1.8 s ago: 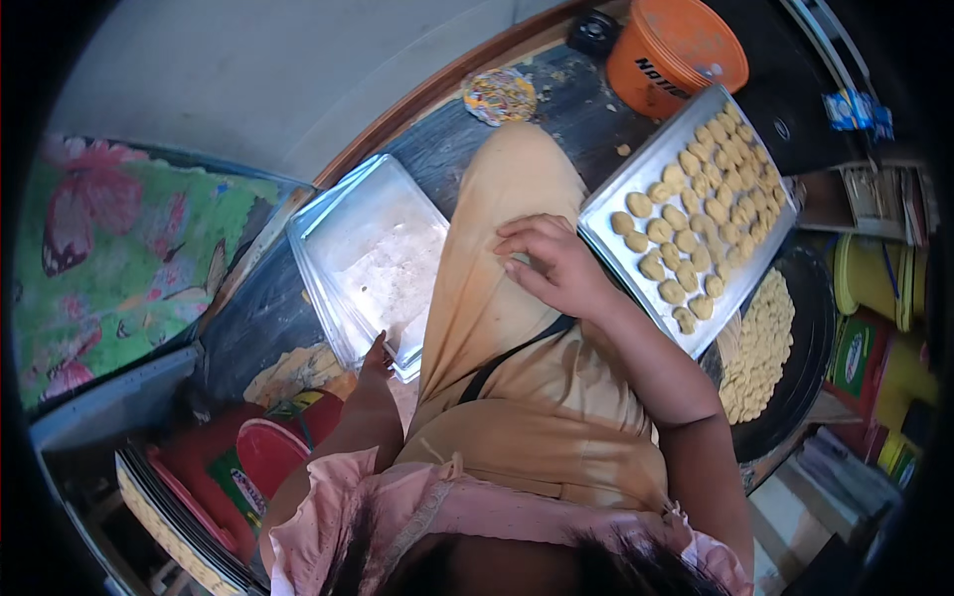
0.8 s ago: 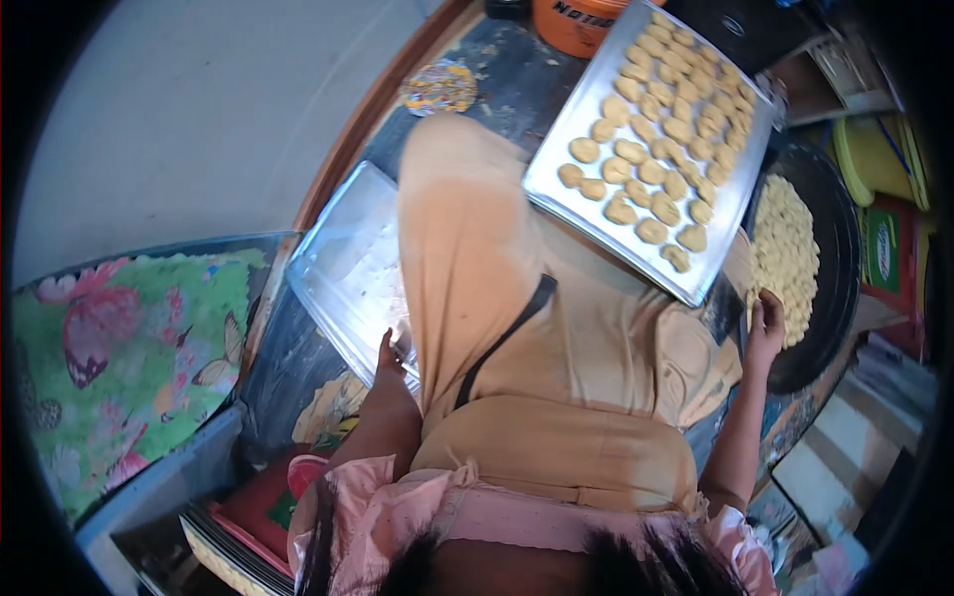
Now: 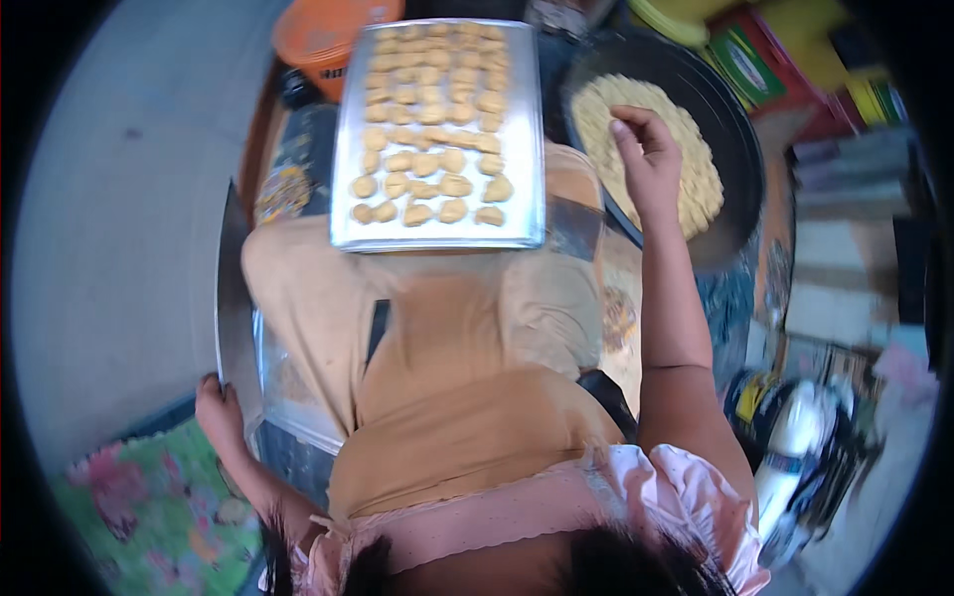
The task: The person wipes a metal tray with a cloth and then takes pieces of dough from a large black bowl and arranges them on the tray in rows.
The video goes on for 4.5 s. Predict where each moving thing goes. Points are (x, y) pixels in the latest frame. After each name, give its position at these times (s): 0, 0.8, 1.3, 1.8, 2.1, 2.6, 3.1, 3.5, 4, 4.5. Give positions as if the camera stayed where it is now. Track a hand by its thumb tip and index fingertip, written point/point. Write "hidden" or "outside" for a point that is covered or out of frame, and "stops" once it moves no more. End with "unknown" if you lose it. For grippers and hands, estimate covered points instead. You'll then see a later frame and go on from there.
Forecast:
metal baking tray: (236, 305) (220, 301) (201, 351) (241, 287) (219, 260) (173, 340) (185, 358) (136, 281) (398, 115) (448, 133)
patterned wiping cloth: hidden (608, 314) (598, 299) (634, 282) (603, 149) (160, 206) (175, 123) (241, 154) (532, 74) (551, 138)
left hand: (227, 385)/(218, 377) (151, 308)/(148, 314) (165, 391)/(172, 379) (207, 350)/(203, 339) (201, 317)/(199, 305) (229, 451)/(198, 411) (230, 489)/(198, 449) (202, 389)/(167, 364) (371, 269)/(419, 227) (388, 236)/(380, 188)
right hand: (613, 123)/(614, 112) (595, 312)/(610, 311) (608, 275)/(593, 272) (641, 272)/(637, 246) (617, 143)/(617, 111) (167, 262)/(174, 220) (163, 152)/(191, 130) (229, 177)/(254, 159) (506, 87)/(497, 77) (543, 150)/(549, 128)

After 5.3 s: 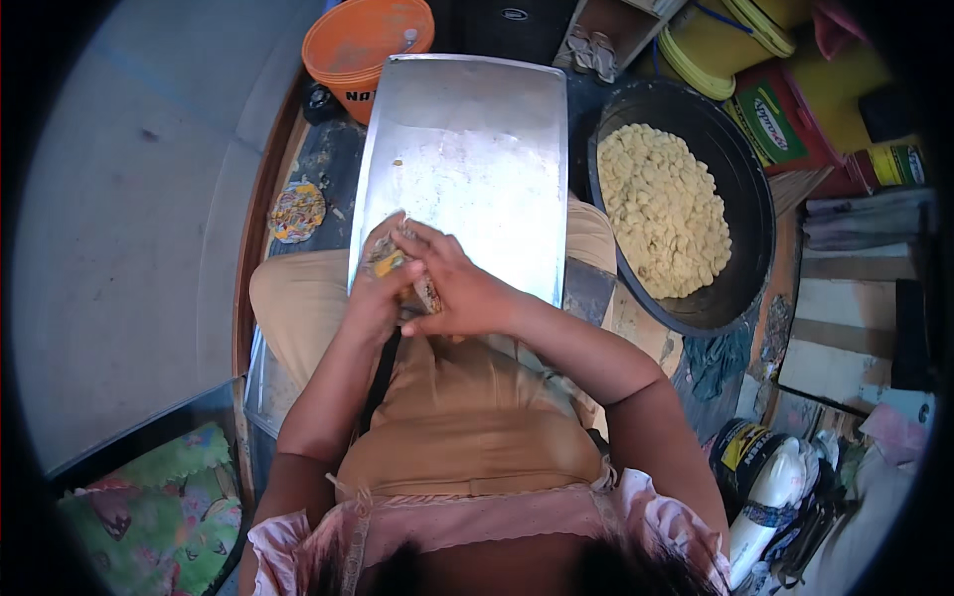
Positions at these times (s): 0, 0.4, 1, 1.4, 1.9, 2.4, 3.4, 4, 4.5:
metal baking tray: (465, 179) (465, 179) (449, 171) (437, 166) (457, 174) (457, 174) (458, 177) (460, 181) (472, 179)
patterned wiping cloth: (402, 271) (317, 314) (335, 295) (334, 301) (294, 272) (410, 258) (530, 37) (521, 78) (559, 81)
square metal dough scraper: (589, 292) (582, 289) (408, 140) (442, 238) (574, 277) (586, 311) stops
left hand: (397, 256)/(398, 215) (312, 254)/(310, 245) (354, 263)/(356, 222) (354, 275)/(353, 228) (301, 239)/(288, 210) (367, 237)/(385, 215) (365, 259)/(353, 235) (360, 247)/(354, 223) (359, 248)/(353, 229)
right hand: (415, 312)/(409, 227) (582, 307)/(581, 265) (420, 153)/(408, 137) (455, 245)/(436, 218) (582, 287)/(585, 242) (423, 300)/(407, 229) (527, 50)/(537, 37) (514, 101)/(519, 83) (557, 117)/(560, 80)

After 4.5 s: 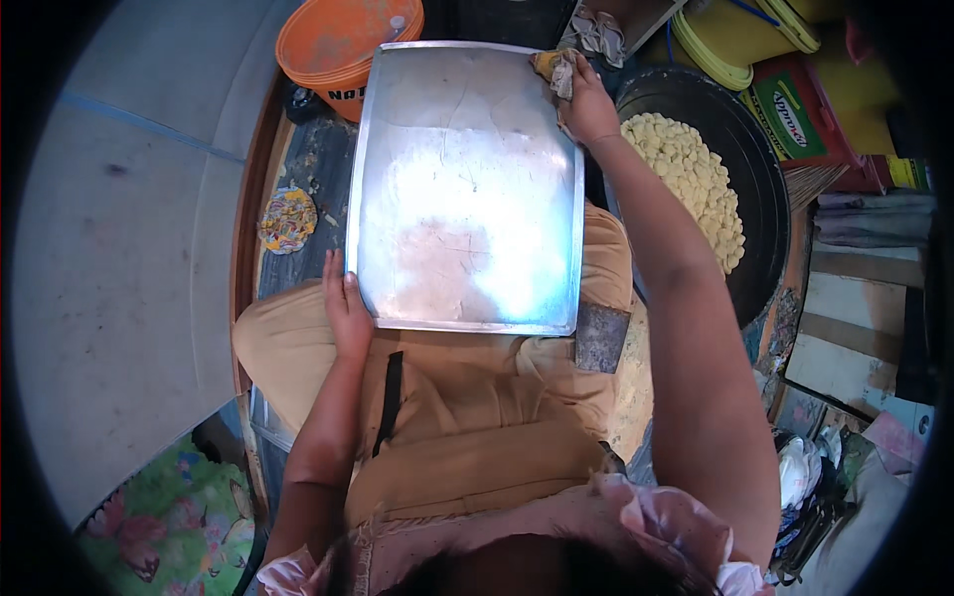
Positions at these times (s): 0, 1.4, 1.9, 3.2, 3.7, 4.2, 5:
metal baking tray: (465, 191) (435, 150) stops
patterned wiping cloth: (558, 72) (472, 355) stops
left hand: (347, 274)/(338, 251) (457, 159)/(459, 121) (646, 161)/(635, 143) (650, 211)/(629, 208) (645, 231)/(625, 228) (645, 200)/(626, 200) (642, 237)/(617, 226)
right hand: (557, 113)/(559, 72) (655, 246)/(664, 228) (597, 224)/(603, 215) (644, 180)/(667, 179) (657, 209)/(677, 212) (650, 200)/(674, 205) (656, 254)/(646, 249)

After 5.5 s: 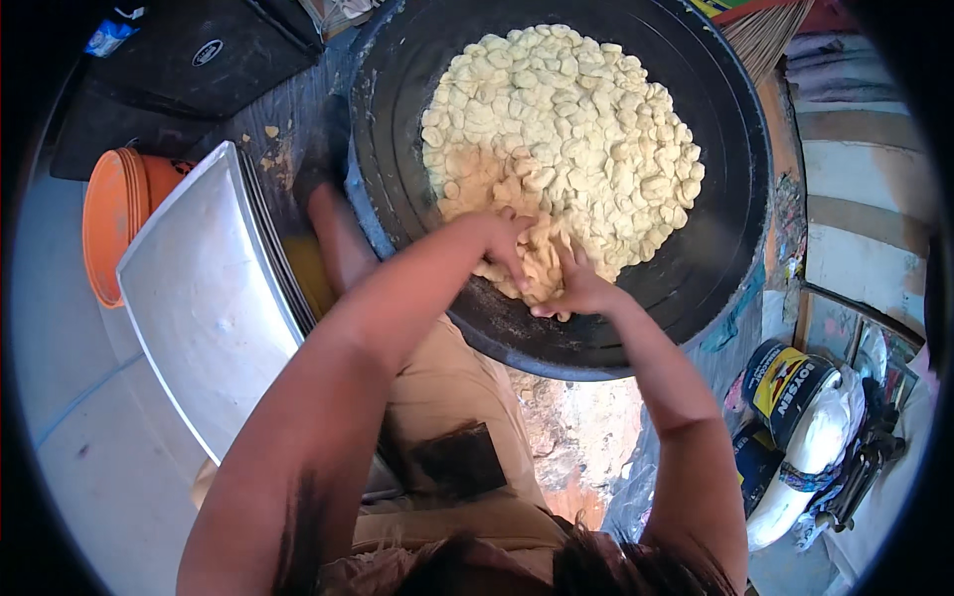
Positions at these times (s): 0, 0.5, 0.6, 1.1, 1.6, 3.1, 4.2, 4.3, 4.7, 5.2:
clump of dough pieces: (540, 261) (535, 259) (534, 245) (555, 236) (548, 264) (279, 406) stops
small dough piece: hidden hidden hidden hidden hidden (152, 350) hidden hidden hidden (121, 302)
left hand: (521, 281)/(525, 218) (498, 287)/(526, 220) (501, 278)/(524, 213) (515, 235)/(525, 201) (514, 272)/(520, 231) (174, 313)/(169, 296) (171, 249)/(162, 232) (168, 248)/(158, 231) (171, 242)/(159, 222) (194, 219)/(189, 189)
right hand: (533, 298)/(552, 230) (530, 291)/(549, 223) (528, 279)/(549, 217) (539, 239)/(556, 201) (542, 271)/(555, 229) (235, 372)/(223, 339) (196, 226)/(186, 194) (190, 232)/(177, 199) (182, 225)/(171, 182) (222, 186)/(224, 153)

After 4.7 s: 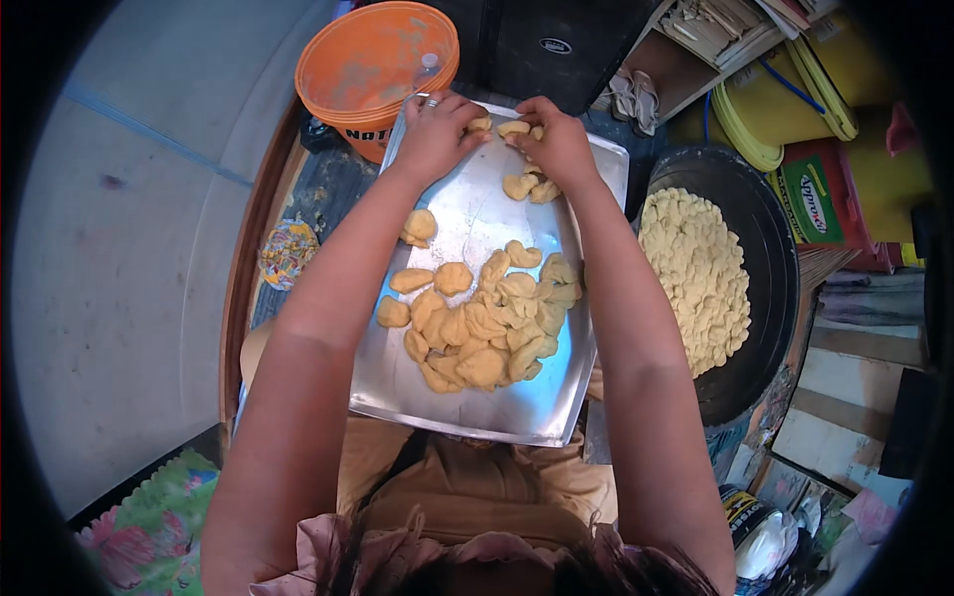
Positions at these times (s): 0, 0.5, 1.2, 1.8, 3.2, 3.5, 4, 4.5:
left hand: (479, 133)/(479, 111) (528, 144)/(542, 126) (535, 143)/(551, 126) (503, 170)/(505, 149) (468, 162)/(480, 142) (509, 169)/(514, 149) (535, 173)/(543, 158) (562, 180)/(569, 167)
right hand: (510, 137)/(521, 103) (561, 150)/(571, 133) (570, 154)/(576, 143) (565, 157)/(572, 129) (506, 168)/(518, 138) (548, 186)/(556, 164) (578, 205)/(593, 173) (595, 191)/(594, 174)

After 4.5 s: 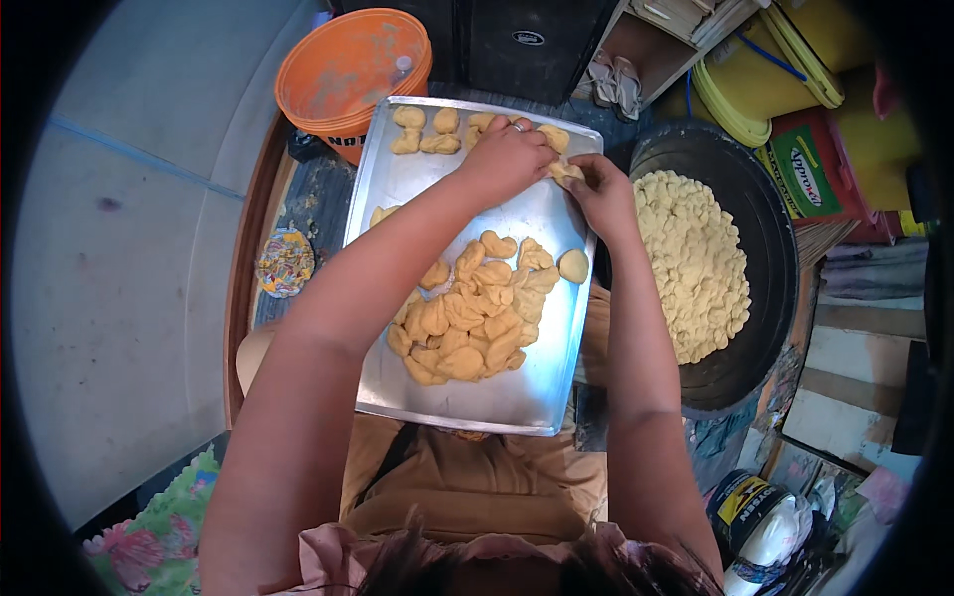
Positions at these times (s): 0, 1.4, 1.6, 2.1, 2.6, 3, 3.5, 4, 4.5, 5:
small dough piece: (383, 218) (389, 217) (388, 216) (396, 199) hidden hidden hidden hidden hidden hidden
small dough piece: (434, 274) (434, 274) (434, 274) (434, 274) (434, 274) (434, 274) (434, 274) (434, 274) (433, 281) (473, 201)
small dough piece: (394, 275) (394, 275) (394, 275) (394, 275) (394, 275) (394, 275) (397, 271) (400, 268) (400, 201) hidden
left hand: (541, 169)/(548, 155) (400, 237)/(405, 197) (396, 231)/(401, 180) (404, 201)/(407, 171) (434, 178)/(433, 156) (467, 180)/(479, 159) (506, 195)/(517, 171) (409, 270)/(409, 256) (407, 209)/(399, 191) (434, 201)/(428, 174)
right hand: (576, 178)/(574, 161) (561, 167)/(573, 147) (575, 207)/(588, 185) (441, 198)/(425, 169) (483, 197)/(484, 169) (518, 187)/(525, 165) (555, 190)/(560, 181) (551, 242)/(556, 224) (447, 274)/(442, 253) (491, 243)/(495, 229)

